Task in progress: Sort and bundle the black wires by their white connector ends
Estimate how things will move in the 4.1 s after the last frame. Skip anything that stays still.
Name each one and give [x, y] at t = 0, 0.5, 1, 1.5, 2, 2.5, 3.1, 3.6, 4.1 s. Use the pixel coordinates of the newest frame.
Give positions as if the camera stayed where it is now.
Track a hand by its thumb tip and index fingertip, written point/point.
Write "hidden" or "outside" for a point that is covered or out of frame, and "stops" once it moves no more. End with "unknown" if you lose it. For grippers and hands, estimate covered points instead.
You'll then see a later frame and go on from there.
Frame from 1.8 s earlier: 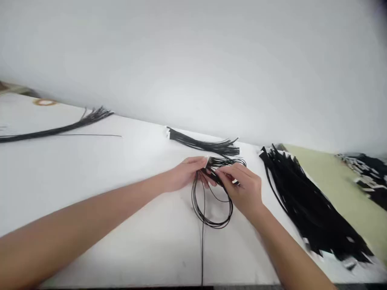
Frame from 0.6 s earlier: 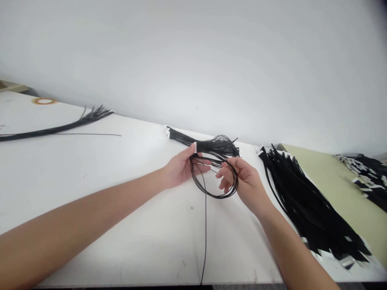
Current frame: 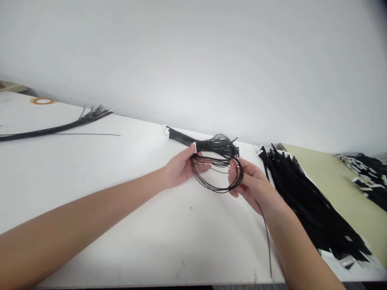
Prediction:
black wire harness with white connector: [216, 163] [218, 163] [219, 170] [218, 174] [217, 175] [214, 184] [213, 186] [211, 181] [245, 185]
left hand: [195, 144]/[202, 156] [196, 145]/[202, 157] [201, 149]/[204, 163] [203, 150]/[205, 165] [205, 152]/[206, 166] [210, 161]/[209, 173] [208, 159]/[209, 172] [204, 167]/[205, 155] [213, 197]/[207, 181]
right hand: [228, 170]/[234, 170] [277, 147]/[269, 148] [255, 154]/[253, 158] [235, 166]/[239, 172] [233, 164]/[233, 171] [219, 172]/[217, 173] [216, 169]/[215, 172] [223, 165]/[226, 157] [366, 193]/[309, 188]

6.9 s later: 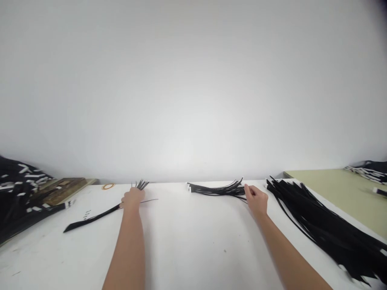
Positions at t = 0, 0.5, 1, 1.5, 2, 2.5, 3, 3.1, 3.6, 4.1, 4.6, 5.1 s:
black wire harness with loose wire ends: [109, 212] [119, 221] [135, 191] [175, 164] [212, 195] [212, 202] [195, 203] [194, 204] [191, 188] [203, 207] [218, 215] [220, 213]
left hand: [144, 188]/[139, 188] [147, 193]/[144, 191] [144, 169]/[143, 171] [182, 155]/[184, 153] [217, 193]/[216, 197] [221, 196]/[217, 200] [200, 175]/[199, 175] [195, 172]/[194, 172] [177, 154]/[174, 156] [200, 168]/[196, 169] [197, 210]/[199, 199] [202, 221]/[203, 214]
right hand: [247, 185]/[250, 196] [243, 185]/[248, 196] [243, 185]/[249, 196] [242, 184]/[243, 193] [244, 188]/[237, 186] [240, 185]/[241, 197] [242, 182]/[242, 190] [243, 181]/[242, 189] [248, 182]/[244, 186] stops

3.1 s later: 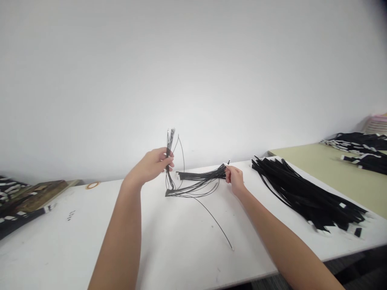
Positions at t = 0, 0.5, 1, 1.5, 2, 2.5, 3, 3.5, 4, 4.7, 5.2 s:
black wire harness with loose wire ends: [178, 191] [174, 176] [189, 193] [205, 198] [207, 196] [204, 187] [205, 180] [208, 170] [207, 159] [200, 155] [187, 161]
left hand: [174, 159]/[174, 159] [150, 142]/[149, 144] [179, 154]/[177, 156] [182, 196]/[185, 186] [189, 206]/[190, 199] [187, 194]/[188, 189] [191, 181]/[189, 182] [191, 167]/[191, 172] [189, 152]/[191, 156] [183, 148]/[183, 149] [165, 137]/[166, 156]
right hand: [227, 164]/[226, 172] [232, 165]/[229, 169] [234, 165]/[230, 168] [234, 165]/[230, 168] [235, 164]/[231, 167] [238, 164]/[233, 167] stops

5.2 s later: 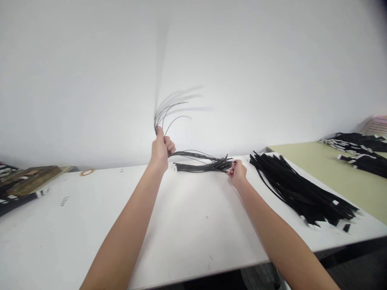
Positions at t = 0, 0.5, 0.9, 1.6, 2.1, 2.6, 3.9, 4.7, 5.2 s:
black wire harness with loose wire ends: [184, 152] [181, 151] [189, 153] [191, 157] [199, 161] [203, 167] [199, 190] [200, 186] [199, 185]
left hand: [161, 125]/[162, 146] [174, 135]/[160, 147] [188, 153]/[166, 149] [185, 154]/[166, 152] [183, 159]/[172, 154] unknown
right hand: [236, 158]/[232, 160] [241, 156]/[235, 160] [245, 156]/[242, 160] [244, 154]/[240, 158] [248, 149]/[244, 153] [248, 148]/[243, 153] [225, 156]/[223, 164] [226, 154]/[224, 163] [227, 154]/[227, 160]

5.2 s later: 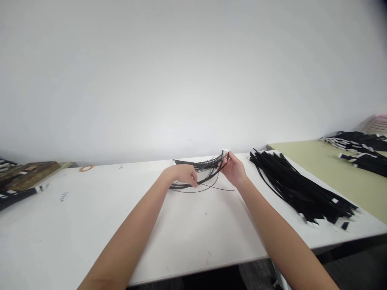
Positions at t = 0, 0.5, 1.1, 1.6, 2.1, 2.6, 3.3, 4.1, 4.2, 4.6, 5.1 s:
black wire harness with loose wire ends: [200, 182] [194, 184] [194, 185] [192, 182] [188, 172] [179, 165] [179, 176] [199, 194] [203, 198] [197, 199] [198, 196]
left hand: [197, 187]/[194, 187] [194, 172]/[192, 176] [190, 163]/[188, 169] [188, 165]/[187, 167] [185, 144]/[186, 148] [163, 121]/[144, 110] [105, 110]/[110, 107] [213, 172]/[220, 169] [208, 190]/[213, 192] [196, 188]/[191, 189] [173, 192]/[174, 186]
right hand: [228, 151]/[227, 158] [229, 153]/[230, 160] [232, 154]/[232, 161] [231, 154]/[232, 160] [230, 152]/[230, 158] [227, 152]/[230, 161] [214, 167]/[219, 174] [215, 159]/[215, 164] [217, 157]/[218, 163] [221, 154]/[222, 161] [229, 151]/[228, 158]

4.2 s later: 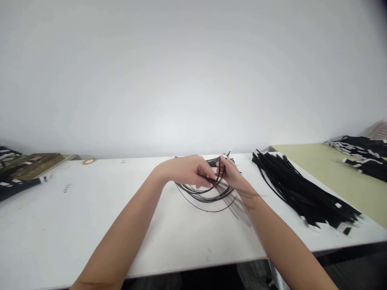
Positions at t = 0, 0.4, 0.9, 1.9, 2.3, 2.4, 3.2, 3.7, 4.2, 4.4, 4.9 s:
black wire harness with loose wire ends: [204, 196] [198, 196] [199, 193] [207, 193] [208, 193] [209, 193] [207, 186] [209, 188] [213, 189] stops
left hand: [211, 188]/[215, 190] [198, 186]/[193, 186] [174, 188]/[176, 183] [212, 158]/[209, 164] [213, 154]/[208, 163] [212, 152]/[207, 161] [203, 145]/[199, 154] [203, 144]/[201, 154] stops
right hand: [220, 155]/[220, 162] [224, 153]/[224, 160] [232, 151]/[230, 158] [211, 159]/[211, 166] [212, 159]/[213, 166] [212, 159]/[214, 165] [205, 169]/[212, 175] [197, 187]/[199, 180] [199, 177]/[212, 181] [201, 176]/[214, 181] [203, 174]/[214, 179]

